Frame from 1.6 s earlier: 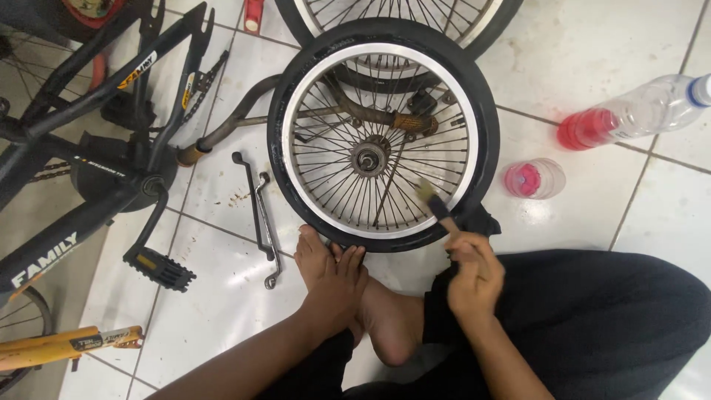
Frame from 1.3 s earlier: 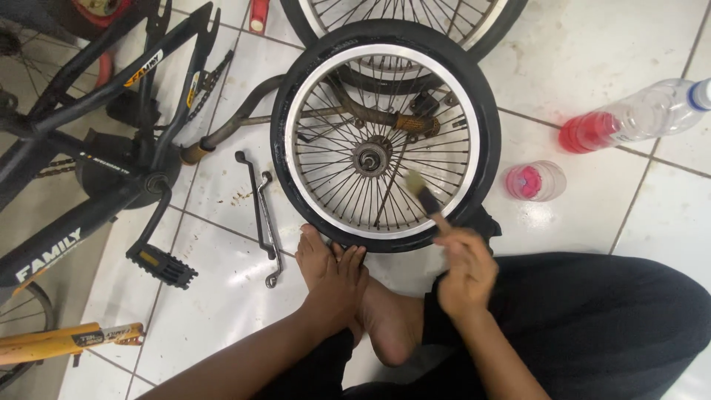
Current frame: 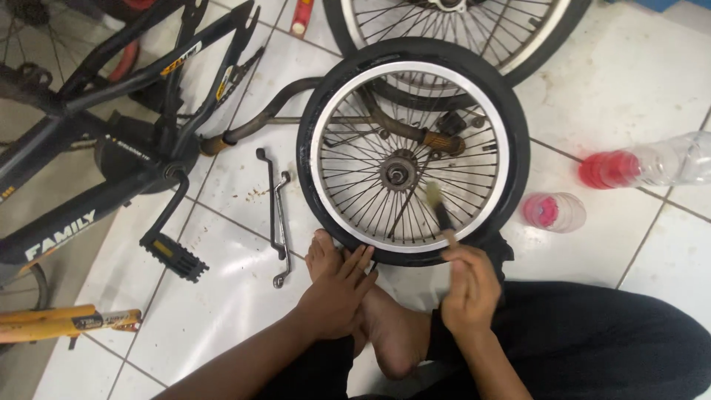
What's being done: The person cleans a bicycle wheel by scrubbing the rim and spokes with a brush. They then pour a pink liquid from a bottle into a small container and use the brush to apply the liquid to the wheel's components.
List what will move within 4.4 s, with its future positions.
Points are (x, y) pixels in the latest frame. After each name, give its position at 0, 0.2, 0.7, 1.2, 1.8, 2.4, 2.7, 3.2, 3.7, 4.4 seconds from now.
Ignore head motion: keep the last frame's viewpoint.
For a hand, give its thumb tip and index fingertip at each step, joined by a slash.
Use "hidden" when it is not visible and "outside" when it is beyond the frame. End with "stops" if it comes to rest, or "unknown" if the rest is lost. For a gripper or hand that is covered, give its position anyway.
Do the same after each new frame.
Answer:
wooden-handled paintbrush: (448, 231) (473, 242) (451, 234) (423, 202) (419, 205) (417, 212) (411, 249) (432, 231) (415, 235) (458, 218)
left hand: (361, 312)/(376, 272) (362, 321)/(379, 274) (360, 324)/(374, 288) (366, 313)/(370, 286) (375, 290)/(377, 274) (373, 297)/(376, 281) (374, 300)/(374, 281) (372, 312)/(374, 285) (368, 315)/(375, 283) (367, 318)/(375, 287)
right hand: (462, 260)/(446, 258) (487, 267)/(471, 266) (466, 259)/(451, 259) (424, 229)/(416, 229) (424, 236)/(414, 231) (419, 242)/(411, 239) (418, 280)/(408, 280) (444, 255)/(430, 256) (421, 263)/(411, 265) (468, 245)/(451, 240)

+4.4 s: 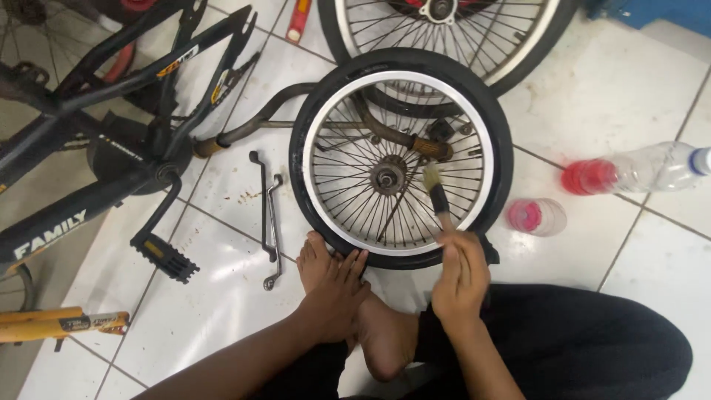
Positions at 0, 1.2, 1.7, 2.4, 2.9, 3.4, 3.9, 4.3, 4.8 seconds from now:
wooden-handled paintbrush: (446, 220) (579, 242) (574, 209) (580, 196) (579, 199) stops
black cloth rag: (489, 251) (489, 251) (489, 251) (489, 251) (489, 251) (489, 251) (479, 257) (477, 145) (500, 146)
left hand: (357, 318)/(366, 288) (354, 317)/(366, 280) (348, 309)/(362, 278) (348, 306)/(355, 280) (342, 307)/(356, 280) (352, 294)/(362, 273) (365, 313)/(366, 286) (367, 310)/(367, 281) (364, 296)/(361, 281)
right hand: (455, 246)/(439, 242) (618, 255)/(587, 257) (594, 195)/(574, 220) (610, 190)/(586, 196) (606, 195)/(588, 192) (566, 261)/(568, 258) (481, 275)/(485, 248) (488, 170)/(489, 126) (497, 173)/(503, 128)

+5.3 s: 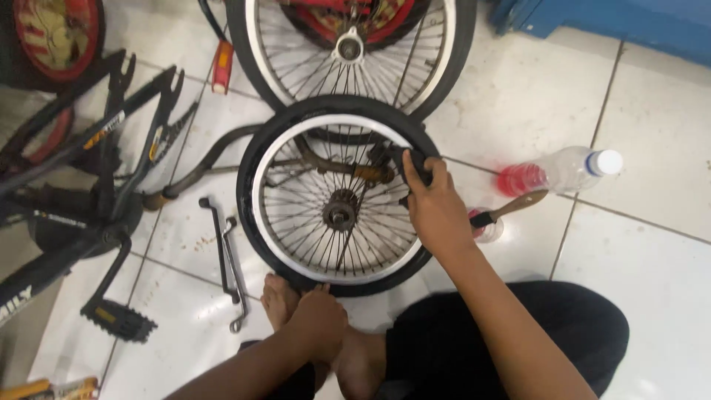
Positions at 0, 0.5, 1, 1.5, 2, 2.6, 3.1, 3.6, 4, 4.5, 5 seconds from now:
black cloth rag: (412, 171) (424, 199) (413, 190) (397, 173) (393, 175) (427, 211) (426, 255) (390, 284) (395, 282) (350, 286) (315, 283)
left hand: (336, 338)/(332, 332) (339, 343)/(326, 330) (336, 290)/(322, 287) (341, 237)/(337, 199) (339, 241)/(339, 191) (342, 242)/(338, 195) (342, 242)/(335, 194) (339, 239)/(335, 192) (336, 245)/(335, 194) (258, 256)/(238, 229) (258, 244)/(248, 227)
right hand: (415, 195)/(406, 155) (425, 226)/(419, 185) (420, 215)/(404, 180) (404, 194)/(393, 160) (400, 207)/(385, 170) (427, 243)/(418, 205) (433, 280)/(424, 243) (394, 309)/(379, 282) (401, 301)/(386, 282) (357, 305)/(346, 293) (317, 297)/(305, 278)

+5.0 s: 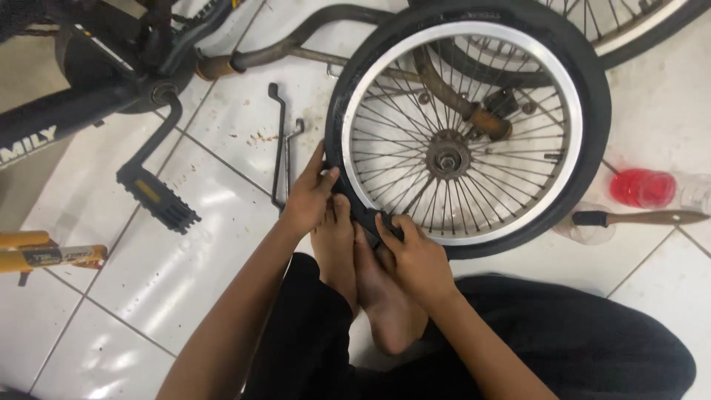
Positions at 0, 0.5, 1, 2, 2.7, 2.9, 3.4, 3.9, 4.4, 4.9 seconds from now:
black cloth rag: (384, 228) (364, 207) (351, 159) (360, 107) (389, 76) (425, 49) (396, 75) (544, 63) (569, 76) (569, 89)
left hand: (335, 165)/(321, 141) (338, 163)/(333, 148) (341, 161)/(338, 148) (337, 168)/(338, 150) (344, 146)/(330, 137) (339, 146)/(319, 140) (349, 143)/(325, 133) (341, 155)/(342, 138) (339, 163)/(343, 155) (335, 165)/(335, 153)
right hand: (385, 244)/(376, 220) (364, 219)/(360, 199) (338, 167)/(337, 147) (354, 121)/(349, 108) (391, 95)/(382, 82) (420, 47)/(429, 44) (386, 95)/(387, 84) (544, 57)/(558, 53) (565, 65)/(572, 63) (567, 86)/(577, 78)

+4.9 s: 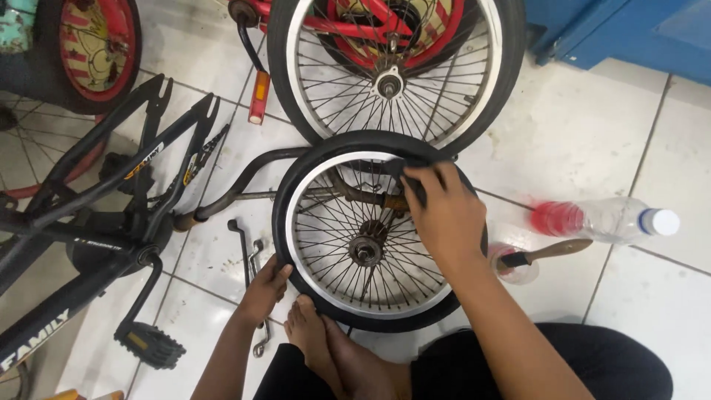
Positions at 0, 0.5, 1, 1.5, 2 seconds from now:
black cloth rag: (409, 182) (455, 267) (443, 301) (404, 279) (363, 272)
left hand: (288, 267)/(290, 255) (286, 265)/(289, 256) (290, 265)/(292, 270) (276, 270)/(279, 263) (278, 275)/(283, 273)
right hand: (408, 180)/(409, 175) (451, 272)/(458, 268) (436, 309)/(444, 300) (398, 283)/(402, 282) (361, 271)/(370, 256)

